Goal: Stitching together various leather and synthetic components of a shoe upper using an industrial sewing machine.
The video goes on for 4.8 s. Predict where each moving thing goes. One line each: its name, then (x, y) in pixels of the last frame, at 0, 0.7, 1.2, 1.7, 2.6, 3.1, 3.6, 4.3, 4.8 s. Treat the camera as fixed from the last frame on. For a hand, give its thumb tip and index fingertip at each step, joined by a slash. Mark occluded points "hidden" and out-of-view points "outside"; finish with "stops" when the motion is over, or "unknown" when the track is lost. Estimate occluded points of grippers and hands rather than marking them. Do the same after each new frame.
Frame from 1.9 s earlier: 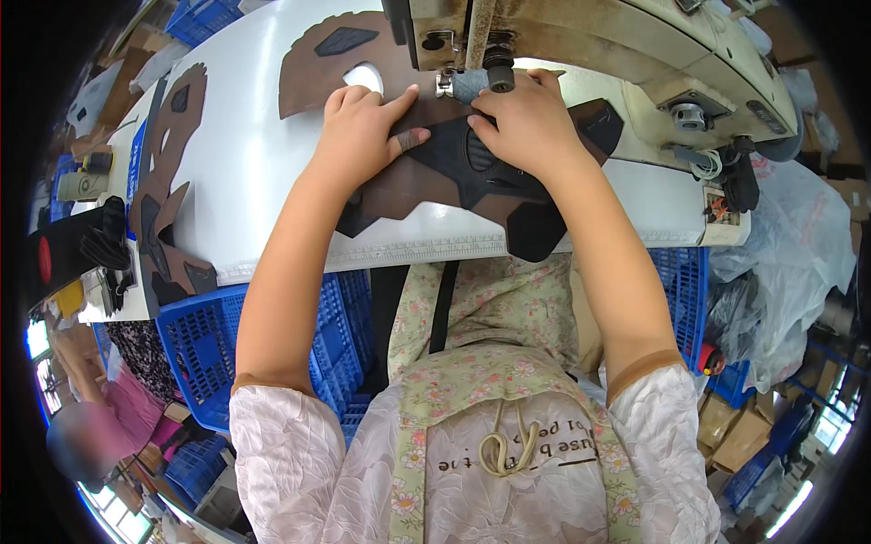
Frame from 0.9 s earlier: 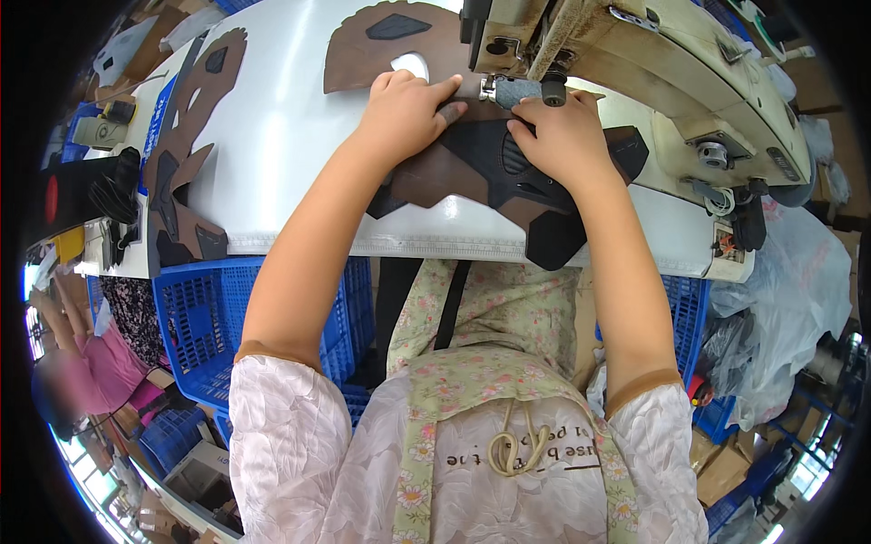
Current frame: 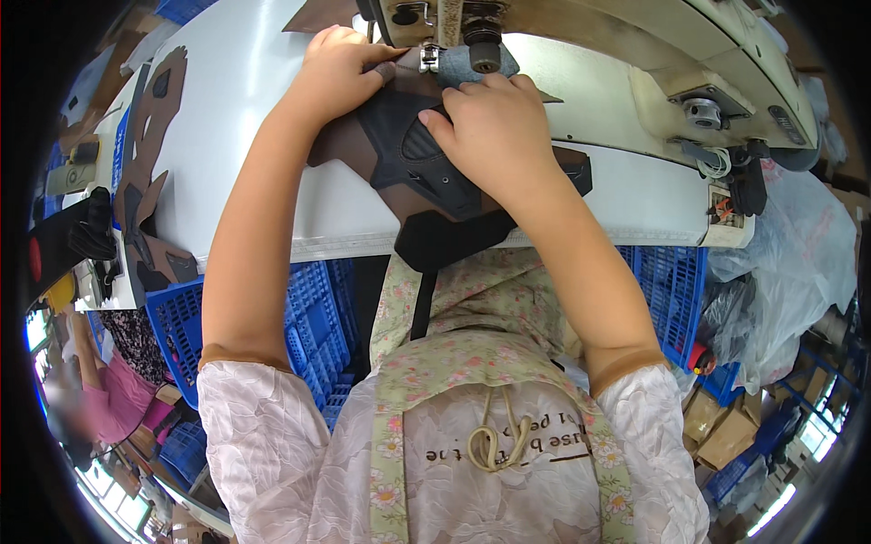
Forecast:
brown shoe upper with black overlays: (415, 87) (417, 85) (420, 85) (422, 86) (418, 64) (416, 60) (407, 72) (398, 63) (397, 66)
left hand: (382, 69)/(396, 50) (407, 96)/(399, 58) (409, 97)/(401, 57) (410, 92)/(400, 53) (402, 51)/(401, 39) (381, 78)/(374, 56) (361, 78)/(374, 49) (434, 123)/(445, 90) (407, 137)/(437, 106)
right hand: (429, 118)/(459, 115) (443, 150)/(474, 101) (441, 155)/(468, 101) (440, 153)/(465, 98) (438, 121)/(457, 79) (437, 120)/(460, 82) (416, 144)/(455, 90) (483, 87)/(454, 81) (481, 98)/(453, 86)

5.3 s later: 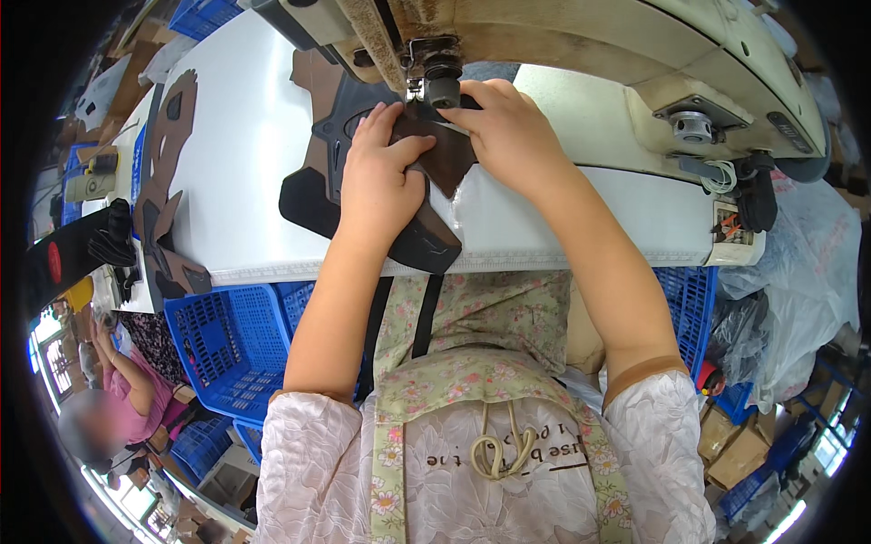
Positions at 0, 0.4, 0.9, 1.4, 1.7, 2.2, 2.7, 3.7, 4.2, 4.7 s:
brown shoe upper with black overlays: (384, 92) (384, 91) (384, 86) (382, 75) (381, 74) (378, 74) (393, 62) (409, 80) (386, 84) (394, 93)
left hand: (404, 168)/(429, 138) (397, 166)/(428, 133) (397, 160)/(429, 129) (396, 136)/(426, 113) (404, 134)/(429, 112) (399, 134)/(428, 107) (399, 134)/(426, 115) (376, 109)/(413, 108) (396, 152)/(410, 125) (377, 158)/(406, 124)
right hand: (475, 128)/(446, 112) (478, 128)/(446, 110) (479, 123)/(449, 107) (476, 103)/(442, 89) (477, 108)/(452, 97) (477, 104)/(440, 85) (535, 41)/(540, 29) (594, 125)/(589, 79) (472, 148)/(430, 107) (459, 148)/(436, 119)

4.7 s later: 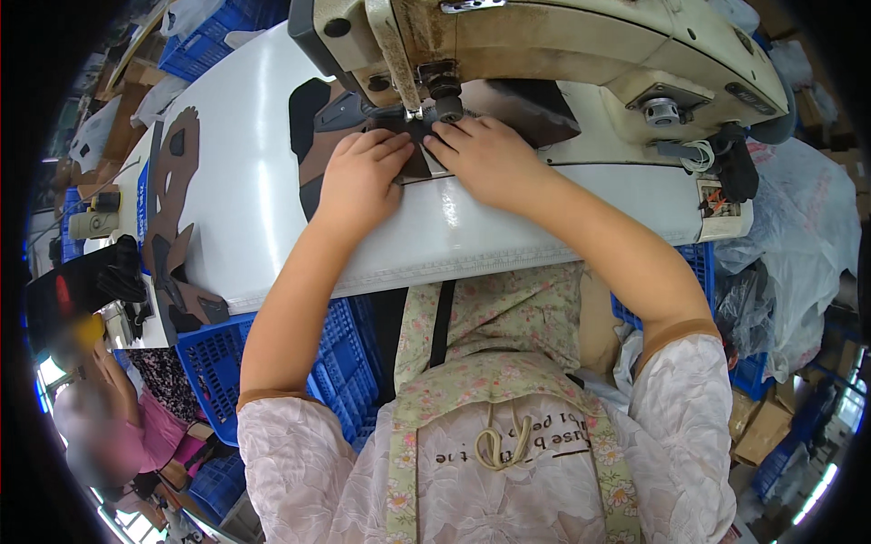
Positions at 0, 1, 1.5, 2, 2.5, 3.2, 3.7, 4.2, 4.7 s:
left hand: (383, 178)/(406, 145) (377, 169)/(404, 140) (380, 169)/(406, 141) (378, 168)/(405, 141) (377, 162)/(400, 143) (368, 143)/(390, 127) (360, 140)/(388, 123) stops
right hand: (456, 162)/(432, 138) (460, 156)/(437, 131) (460, 155)/(438, 132) (479, 160)/(451, 141) (485, 171)/(463, 156) (472, 164)/(451, 144) (452, 152)/(457, 146) (448, 153)/(449, 146) (450, 150)/(450, 142)

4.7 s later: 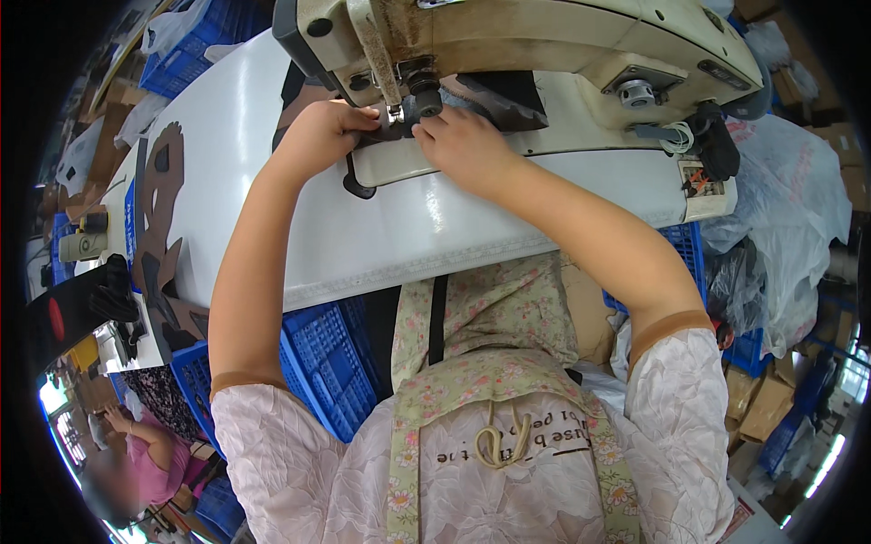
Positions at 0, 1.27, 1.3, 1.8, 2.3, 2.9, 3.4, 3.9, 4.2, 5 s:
gray sewing machine handwheel: (755, 101) (755, 101) (755, 101) (755, 101) (755, 101) (755, 101) (755, 101) (769, 85) (745, 77) (759, 93)
left hand: (347, 138)/(374, 121) (354, 123)/(377, 105) (353, 123)/(377, 105) (354, 120)/(375, 103) (353, 126)/(376, 108) (353, 124)/(377, 106) (358, 122)/(379, 102) (342, 125)/(363, 106) (339, 127)/(360, 109) (325, 127)/(342, 112)
right hand: (434, 148)/(433, 140) (430, 127)/(412, 111) (430, 127)/(411, 110) (429, 129)/(427, 123) (407, 128)/(419, 110) (419, 128)/(416, 114) (437, 128)/(433, 122) (763, 92)/(776, 86) (748, 75)/(745, 78) (698, 189)/(694, 182)

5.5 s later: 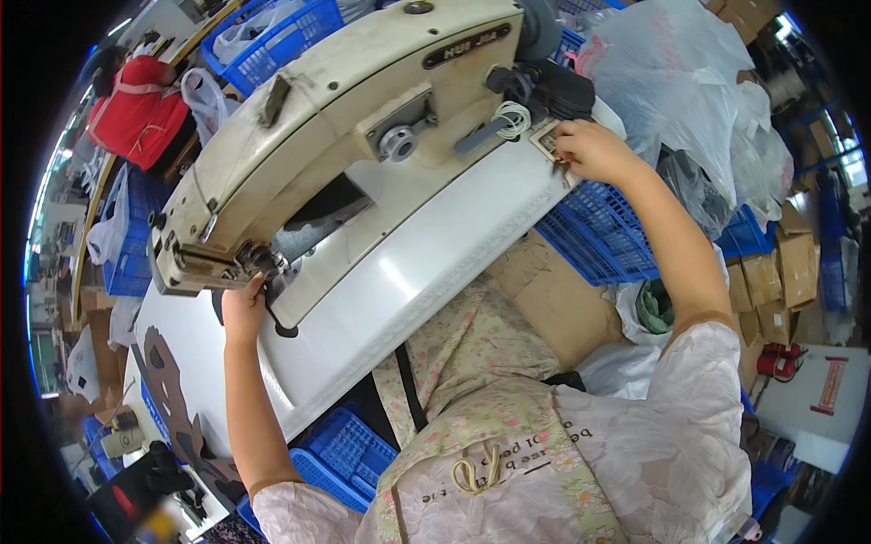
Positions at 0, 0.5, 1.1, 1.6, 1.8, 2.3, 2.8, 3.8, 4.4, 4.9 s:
brown shoe upper with black overlays: (286, 249) (243, 295) (248, 272) (234, 279) (212, 311) (214, 325) (213, 317) (199, 354) (202, 367) (236, 376)
orange thread snips: (559, 152) (450, 262) (246, 315) (300, 311) (311, 326) (276, 304) (277, 308) (570, 149) stops
left hand: (255, 291)/(261, 272) (287, 299)/(286, 284) (314, 280)/(309, 273) (302, 290)/(289, 276) (266, 317)/(259, 308) (261, 341)/(245, 316) (259, 337)/(245, 314) (239, 355)/(231, 330) (247, 362)/(236, 335) (221, 366)/(203, 342)
right hand: (569, 156)/(565, 152) (442, 240)/(444, 240) (234, 325)/(234, 240) (292, 308)/(274, 290) (304, 346)/(287, 305) (285, 301)/(273, 288) (289, 312)/(276, 302) (548, 48)/(552, 45) (512, 27)/(526, 28) (646, 33)/(668, 15)

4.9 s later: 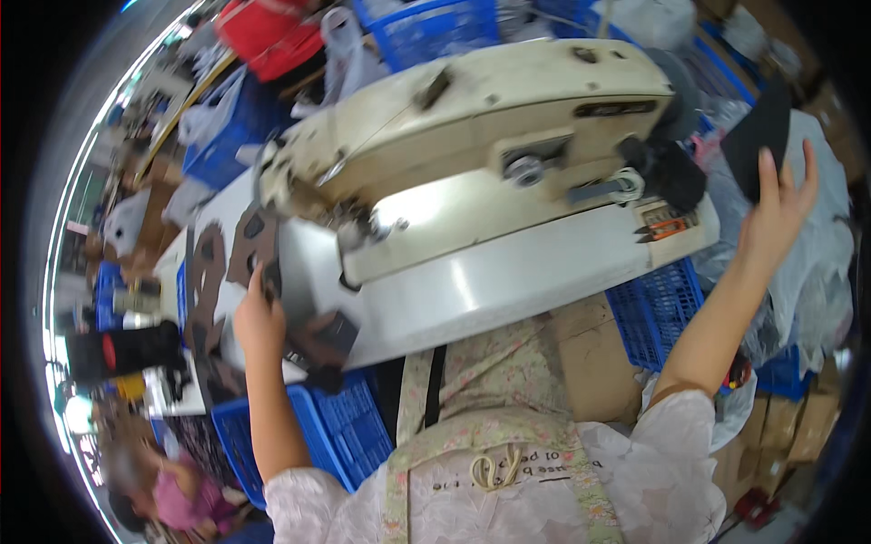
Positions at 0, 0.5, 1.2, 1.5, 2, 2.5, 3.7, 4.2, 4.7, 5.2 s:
brown shoe upper with black overlays: (279, 306) (328, 357) (346, 342) (351, 341) (349, 339) (350, 337) hidden (343, 346) (346, 351) (349, 359)
brown shoe upper with black overlays: (207, 310) (207, 310) (207, 310) (207, 310) (207, 310) (207, 310) (202, 333) (202, 286) stops
dark gray triangular patch: (757, 143) (370, 294) (434, 284) (382, 296) (384, 287) (401, 282) (263, 338) (226, 296) (366, 293) (379, 297)
left hand: (269, 291)/(261, 263) (314, 324)/(301, 291) (389, 282)/(372, 277) (369, 271)/(376, 262) (356, 259)/(368, 254) (389, 256)/(379, 257) (236, 328)/(230, 332) (197, 284)/(204, 286) (369, 259)/(351, 268) (377, 289)/(372, 271)
right hand: (760, 148)/(784, 135) (397, 346)/(397, 313) (449, 311)/(446, 306) (397, 315)/(390, 300) (436, 287)/(429, 263) (440, 300)/(426, 268) unknown

